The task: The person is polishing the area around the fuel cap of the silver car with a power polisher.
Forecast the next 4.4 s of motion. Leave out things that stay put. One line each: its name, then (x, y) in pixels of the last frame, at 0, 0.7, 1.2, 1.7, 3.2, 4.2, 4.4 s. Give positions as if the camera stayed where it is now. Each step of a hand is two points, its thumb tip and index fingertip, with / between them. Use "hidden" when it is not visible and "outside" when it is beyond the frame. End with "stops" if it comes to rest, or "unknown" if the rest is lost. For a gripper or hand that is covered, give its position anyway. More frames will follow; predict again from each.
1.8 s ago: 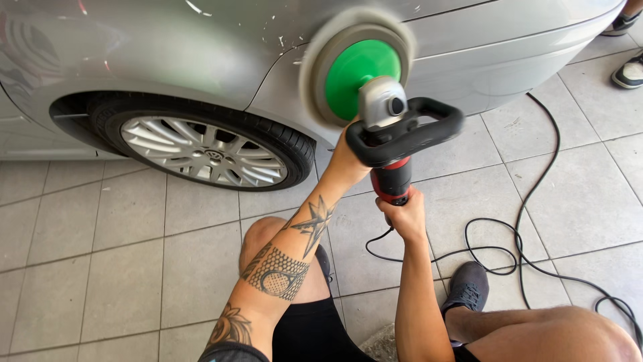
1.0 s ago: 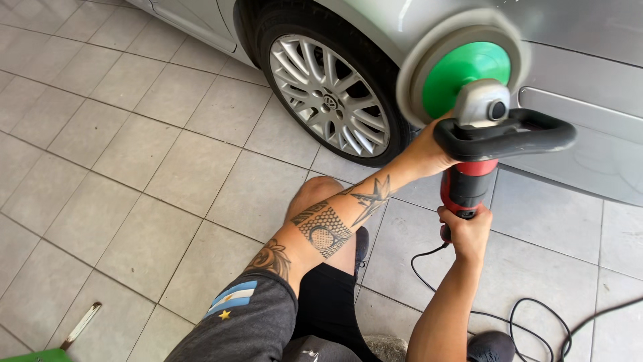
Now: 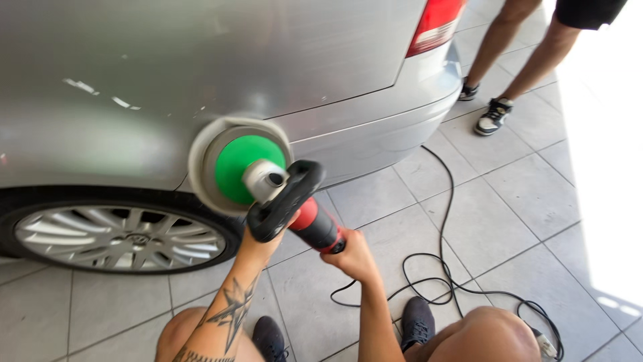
red and black power polisher with green pad: (271, 189) (266, 194) (319, 179) (374, 166) (267, 203) (339, 174) (363, 167)
left hand: (304, 212)/(290, 201) (300, 215)/(282, 204) (335, 208)/(332, 193) (398, 196)/(388, 172) (268, 243)/(262, 229) (368, 230)/(359, 213) (392, 214)/(384, 198)
right hand: (322, 258)/(331, 252) (326, 265)/(332, 258) (353, 256)/(363, 253) (373, 254)/(383, 254) (327, 267)/(337, 261) (367, 255)/(378, 254) (372, 253)/(381, 252)

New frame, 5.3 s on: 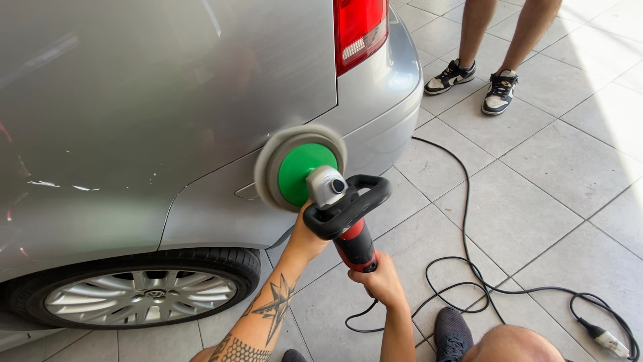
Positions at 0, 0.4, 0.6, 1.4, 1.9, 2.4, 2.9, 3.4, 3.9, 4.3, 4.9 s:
red and black power polisher with green pad: (329, 193) (277, 222) (260, 225) (186, 246) (198, 271) (221, 263) (266, 267) (271, 270) (226, 276) (253, 270) (294, 255)
left hand: (350, 223)/(344, 199) (296, 246)/(292, 222) (278, 257)/(273, 234) (215, 262)/(208, 243) (240, 296)/(233, 270) (249, 284)/(234, 261) (291, 289)/(269, 266) (290, 297)/(270, 274) (253, 301)/(231, 269) (272, 298)/(253, 267) (311, 278)/(293, 261)
right hand: (352, 280)/(365, 275) (326, 291)/(337, 282) (315, 289)/(325, 281) (263, 307)/(273, 299) (278, 316)/(286, 307) (270, 329)/(277, 320) (265, 355)/(269, 351) (258, 358)/(263, 356) (245, 359)/(250, 354) (264, 352)/(266, 349) (292, 336)/(295, 333)

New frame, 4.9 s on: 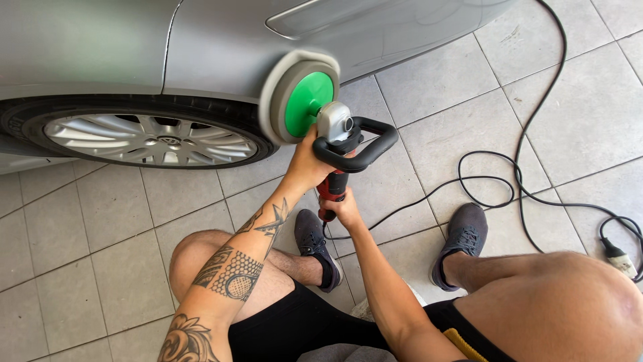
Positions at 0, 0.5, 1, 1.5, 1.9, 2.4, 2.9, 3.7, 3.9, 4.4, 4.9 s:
red and black power polisher with green pad: (332, 128) (392, 111) (430, 98) (389, 104) (365, 109) (335, 115) (322, 116) (420, 75) (402, 73) (340, 89) (291, 104)
left hand: (354, 162)/(333, 136) (412, 148)/(391, 116) (440, 140)/(429, 98) (405, 149)/(389, 116) (405, 149)/(380, 110) (366, 151)/(348, 110) (352, 150)/(341, 123) (423, 139)/(404, 98) (415, 135)/(397, 89) (366, 140)/(342, 103) (326, 137)/(305, 111)
right hand: (316, 208)/(319, 206) (353, 189)/(356, 183) (377, 171)/(384, 164) (354, 183)/(358, 180) (349, 189)/(352, 184) (339, 195)/(349, 193) (342, 197)/(355, 190) (372, 171)/(377, 166) (370, 169)/(378, 163) (348, 181)/(356, 179) (335, 185)/(344, 179)

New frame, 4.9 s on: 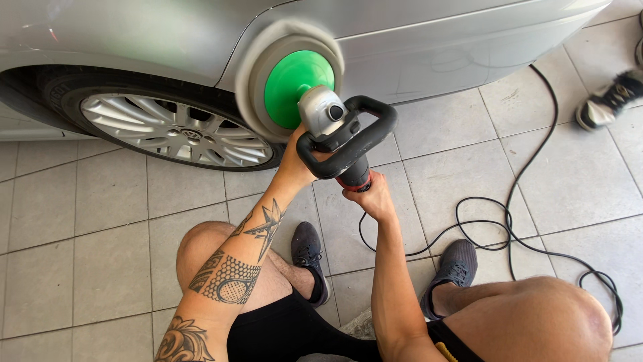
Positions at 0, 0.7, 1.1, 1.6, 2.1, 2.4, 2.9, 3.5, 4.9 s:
red and black power polisher with green pad: (323, 117) (359, 111) (415, 99) (498, 89) (484, 88) (421, 98) (372, 106) (293, 105) (347, 73)
left hand: (355, 149)/(338, 124) (396, 138)/(379, 116) (455, 147)/(438, 98) (525, 135)/(506, 89) (507, 140)/(492, 91) (455, 147)/(439, 101) (383, 129)/(374, 99) (322, 139)/(313, 109) (328, 78)/(345, 82)
right hand: (348, 198)/(357, 194) (366, 192)/(375, 188) (385, 192)/(392, 189) (421, 182)/(426, 178) (412, 181)/(420, 179) (386, 188)/(393, 188) (373, 191)/(384, 188) (349, 189)/(359, 182) (372, 176)/(382, 169)

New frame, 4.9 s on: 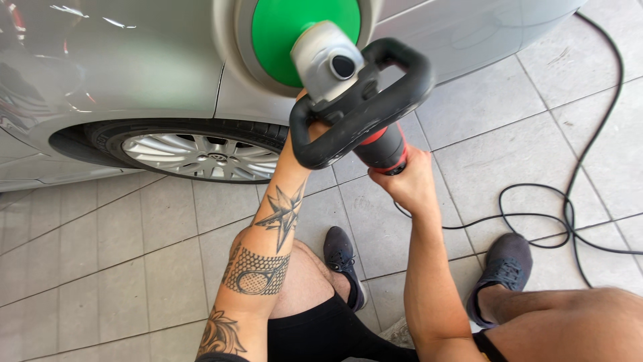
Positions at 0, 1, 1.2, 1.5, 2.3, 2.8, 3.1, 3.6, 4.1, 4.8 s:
red and black power polisher with green pad: (334, 78) (327, 86) (324, 88) (312, 93) (285, 141) (275, 129) (263, 147) (289, 155) (325, 165) (317, 172)
left hand: (316, 87)/(335, 87) (341, 124)/(334, 104) (340, 126)/(332, 107) (327, 120)/(325, 93) (307, 165)/(306, 143) (294, 148)/(305, 143) (287, 171)/(293, 163) (322, 193)/(302, 153) (348, 198)/(331, 165) (338, 204)/(324, 169)
right hand: (375, 178)/(385, 170) (350, 190)/(371, 190) (352, 192)/(373, 191) (349, 193)/(363, 189) (352, 211)/(362, 203) (334, 206)/(342, 199) (320, 216)/(327, 208) (290, 239)/(295, 232) (293, 237)/(297, 221) (283, 235)/(288, 220)

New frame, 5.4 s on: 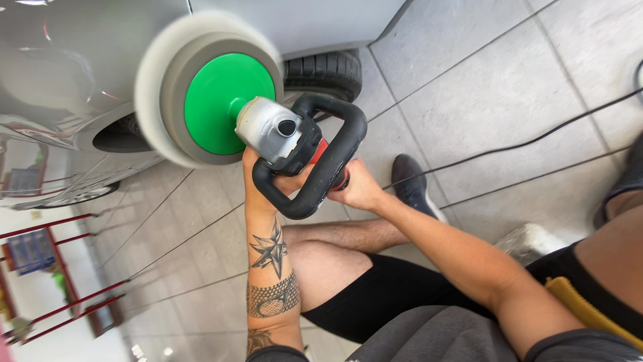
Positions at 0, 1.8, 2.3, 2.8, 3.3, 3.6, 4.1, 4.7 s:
red and black power polisher with green pad: (269, 131) (375, 85) (303, 92) (313, 74) (377, 75) (386, 76) (326, 76) (321, 87)
left hand: (323, 162)/(298, 137) (414, 133)/(399, 99) (353, 138)/(331, 91) (350, 146)/(326, 95) (407, 136)/(383, 92) (418, 128)/(389, 89) (374, 124)/(343, 78) (370, 129)/(343, 86)

